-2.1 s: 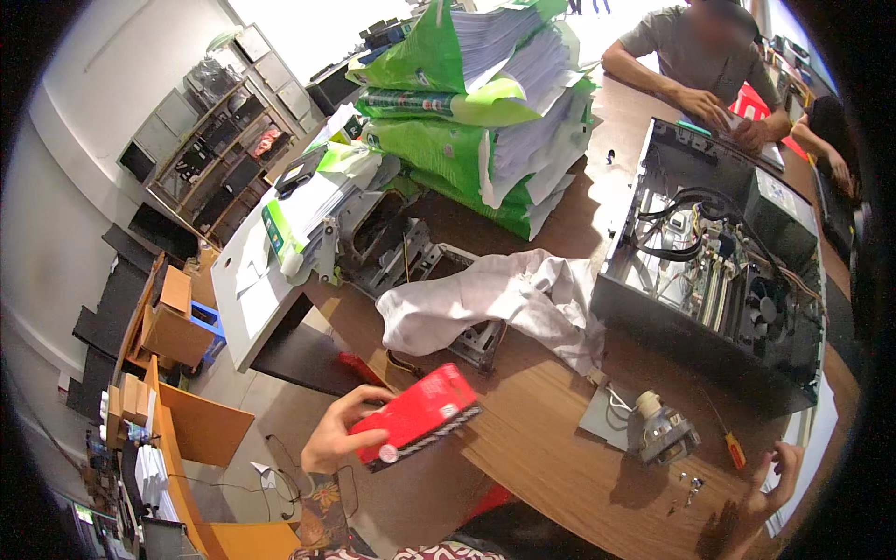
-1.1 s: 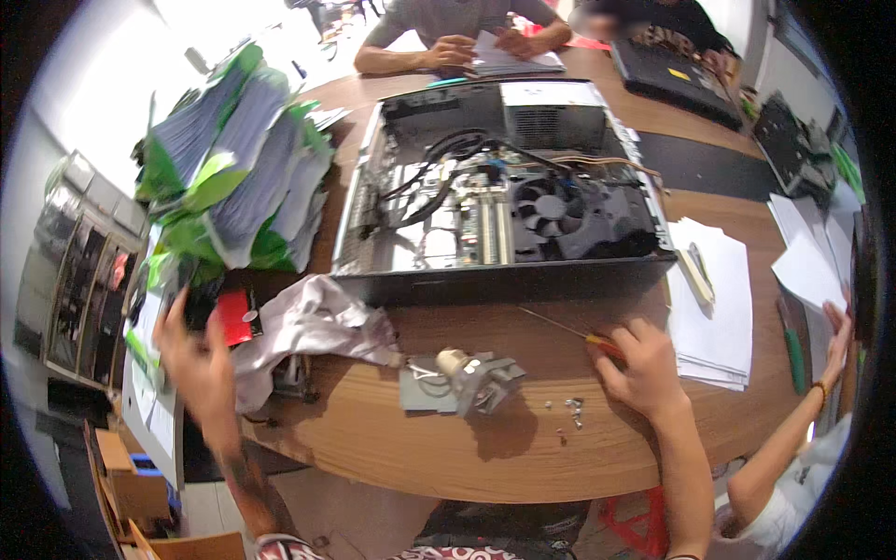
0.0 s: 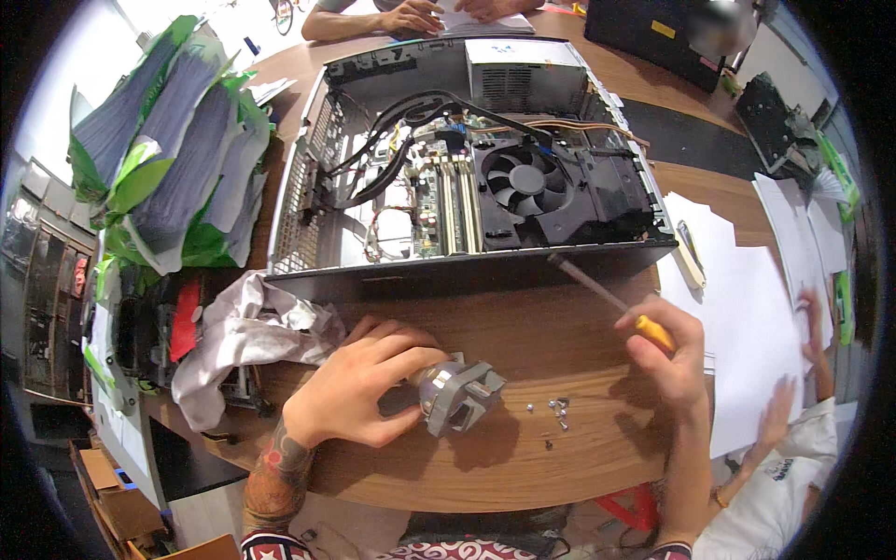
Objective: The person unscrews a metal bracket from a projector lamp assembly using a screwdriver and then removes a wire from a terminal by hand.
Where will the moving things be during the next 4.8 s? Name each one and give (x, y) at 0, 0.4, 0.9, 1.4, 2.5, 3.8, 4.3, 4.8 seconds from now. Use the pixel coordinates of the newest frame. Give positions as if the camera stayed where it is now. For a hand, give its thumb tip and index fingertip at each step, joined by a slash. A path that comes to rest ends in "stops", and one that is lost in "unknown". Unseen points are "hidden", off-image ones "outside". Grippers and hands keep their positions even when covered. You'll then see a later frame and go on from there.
yellow and red screwdriver: (638, 322) (638, 347) (637, 335) (636, 345) (636, 352) (651, 313) (628, 366) (615, 382)
projector lamp assembly: (456, 393) (452, 399) (452, 385) (456, 399) (423, 391) (442, 393) stops
gray metal plate: (403, 415) (411, 428) (395, 442) hidden hidden hidden hidden hidden
left hand: (413, 413)/(441, 363) (409, 395)/(418, 364) (425, 397)/(428, 355) (427, 416)/(446, 365) (442, 428)/(441, 350) (448, 437)/(443, 360) stops
right hand: (632, 339)/(628, 321) (631, 353)/(632, 337) (640, 338)/(640, 330) (636, 360)/(641, 346) (634, 359)/(642, 344) (681, 282)/(676, 295) (639, 345)/(648, 354) (620, 382)/(632, 381)

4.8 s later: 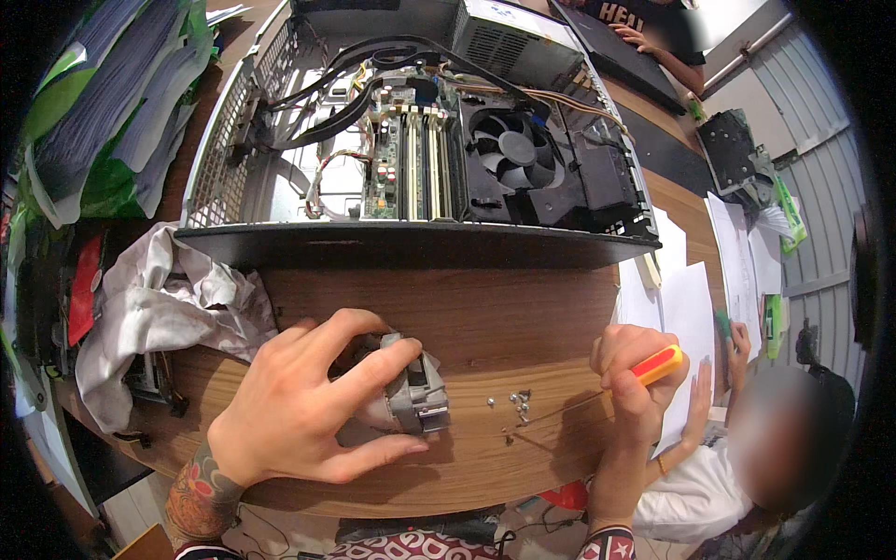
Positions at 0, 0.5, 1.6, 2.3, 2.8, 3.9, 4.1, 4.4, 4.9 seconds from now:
yellow and red screwdriver: (617, 384) (611, 379) (639, 387) (634, 381) (624, 378) (626, 381) (624, 378) (625, 375) (635, 377)
projector lamp assembly: (406, 391) (403, 394) (408, 386) (411, 380) (411, 380) (410, 383) (404, 375) stops
left hand: (412, 441)/(410, 351) (409, 457)/(412, 356) (416, 432)/(406, 337) (423, 425)/(420, 326) (422, 428)/(418, 325) (430, 430)/(425, 330) (425, 430)/(446, 366) (400, 421)/(459, 410) (416, 428)/(447, 383)
right hand: (604, 380)/(613, 379) (596, 377)/(605, 376) (664, 377)/(643, 371) (669, 387)/(641, 362) (654, 387)/(632, 356) (657, 389)/(635, 358) (655, 386)/(633, 355) (656, 382)/(635, 355) (666, 376)/(643, 357)

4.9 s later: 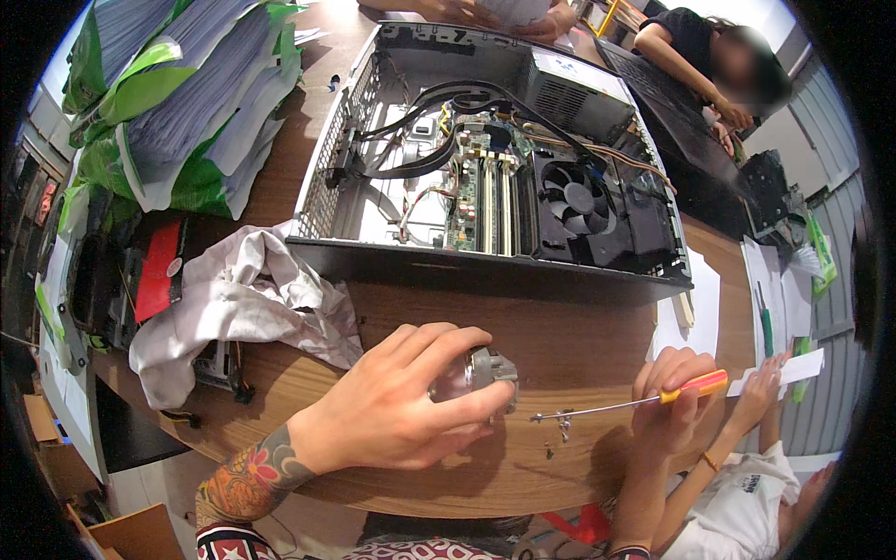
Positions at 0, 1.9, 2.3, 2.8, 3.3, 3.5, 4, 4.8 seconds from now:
yellow and red screwdriver: (664, 398) (650, 391) (660, 368) (736, 384) (641, 427) (645, 427) (641, 438) (624, 446)
projector lamp assembly: (479, 381) (462, 380) (462, 380) (474, 391) (489, 395) stops
left hand: (473, 432)/(510, 391) (513, 451)/(513, 446) (518, 454)/(534, 436) (483, 436)/(505, 343) (464, 429)/(496, 360) (465, 432)/(499, 359) (468, 437)/(508, 362) (467, 437)/(501, 358)
right hand: (689, 396)/(672, 381) (665, 367)/(656, 375) (670, 341)/(669, 350) (766, 389)/(741, 361) (669, 463)/(662, 406) (664, 465)/(663, 409) (651, 449)/(657, 433) (615, 449)/(639, 441)

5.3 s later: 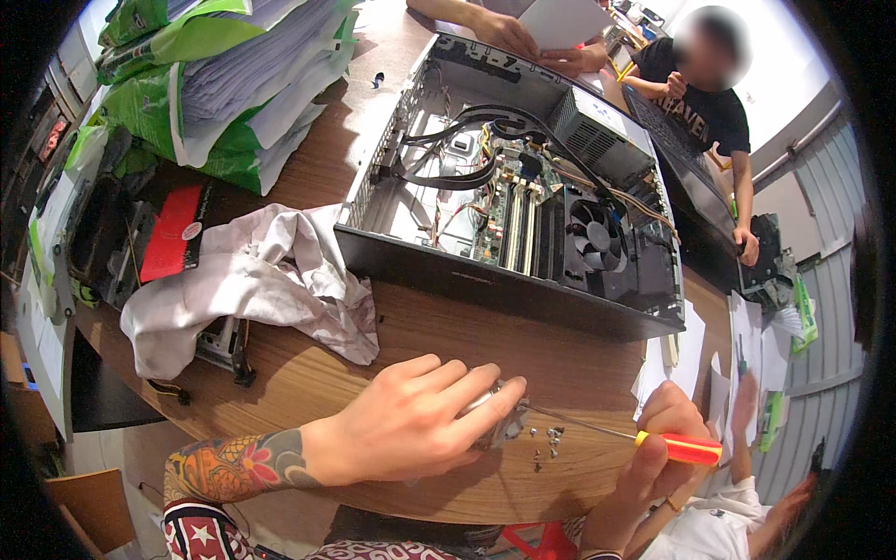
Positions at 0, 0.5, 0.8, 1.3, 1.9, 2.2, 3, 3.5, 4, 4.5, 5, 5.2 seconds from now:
yellow and red screwdriver: (640, 438) (642, 439) (644, 435) (632, 442) (638, 431) (632, 438) (637, 412) (624, 416) (633, 398) (630, 407) (646, 388) (662, 383)
right hand: (634, 462)/(638, 439) (643, 460)/(640, 427) (630, 434)/(647, 429) (628, 458)/(628, 427) (591, 421)/(619, 425) (580, 435)/(608, 417) (585, 418)/(584, 404) (575, 415)/(589, 392) (583, 409)/(586, 390) (587, 411)/(588, 397) (601, 394)/(605, 375) (620, 384)/(622, 368)

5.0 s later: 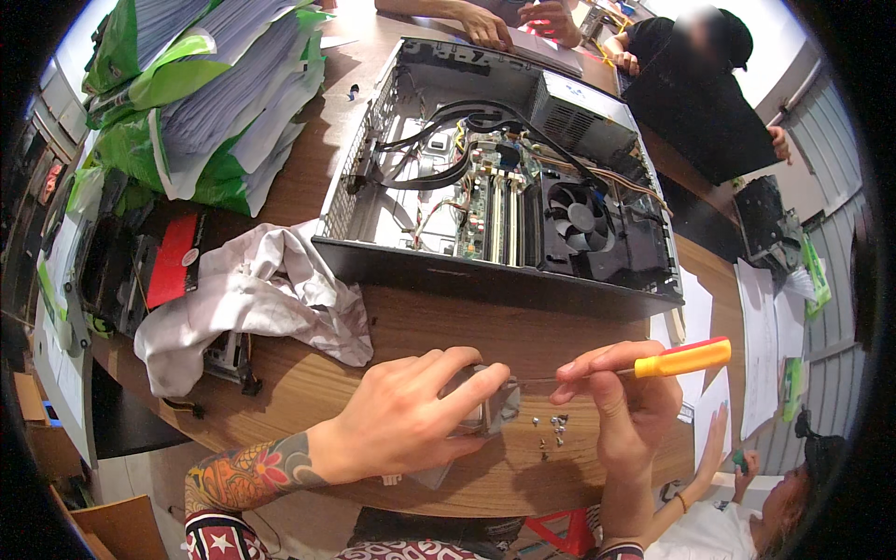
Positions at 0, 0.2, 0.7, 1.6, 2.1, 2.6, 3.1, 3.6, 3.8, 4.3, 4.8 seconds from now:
yellow and red screwdriver: (637, 368) (653, 362) (584, 314) (550, 314) (546, 320) (552, 321) (557, 324) (582, 319) (599, 326) (505, 414) (498, 429)
projector lamp assembly: (483, 399) (480, 400) (464, 414) (443, 430) (437, 422) (439, 425) (439, 429) (444, 433) (446, 435) (446, 425) (440, 435)
left hand: (475, 436)/(501, 372) (474, 436)/(501, 369) (469, 455)/(511, 384) (452, 472)/(465, 417) (449, 466)/(461, 417) (453, 459)/(467, 408) (454, 464)/(492, 396) (454, 465)/(492, 398) (441, 464)/(486, 407) (442, 456)/(470, 400) (443, 455)/(470, 400)
right hand: (589, 378)/(593, 358) (609, 366)/(610, 349) (561, 329)/(558, 320) (533, 329)/(529, 324) (530, 333)/(525, 329) (535, 332)/(529, 331) (535, 335)/(529, 332) (555, 329)/(551, 321) (575, 335)/(564, 335) (472, 447)/(487, 421) (484, 445)/(493, 430)

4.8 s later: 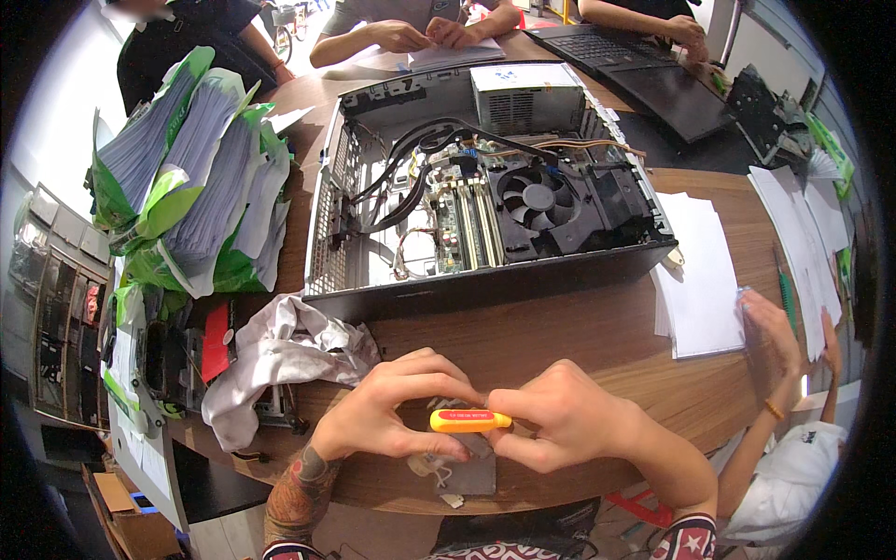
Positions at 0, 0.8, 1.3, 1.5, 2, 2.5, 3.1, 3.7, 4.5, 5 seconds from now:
yellow and red screwdriver: (505, 421) (564, 311) (591, 316) (602, 311) (606, 314) (618, 305) (621, 296) (619, 297) (614, 300) (612, 301)
projector lamp assembly: (454, 437) (460, 434) (451, 434) (447, 435) (445, 435) (468, 430) (468, 431) (448, 459) (450, 437) (440, 428)
gray metal plate: (469, 466) (469, 466) (469, 466) (469, 466) (469, 466) (469, 466) (469, 466) (505, 454) stops
left hand: (461, 455)/(475, 399) (453, 451)/(477, 404) (443, 446)/(466, 403) (436, 443)/(462, 404) (439, 455)/(465, 404) (463, 464)/(467, 389) (464, 462)/(473, 396) (416, 476)/(472, 439) (420, 476)/(465, 404) (424, 450)/(451, 383)
right hand: (494, 439)/(502, 424) (551, 325)/(559, 309) (572, 322)/(586, 326) (578, 314)/(583, 323) (578, 311)/(583, 322) (591, 301)/(581, 314) (602, 292)/(579, 307) stops

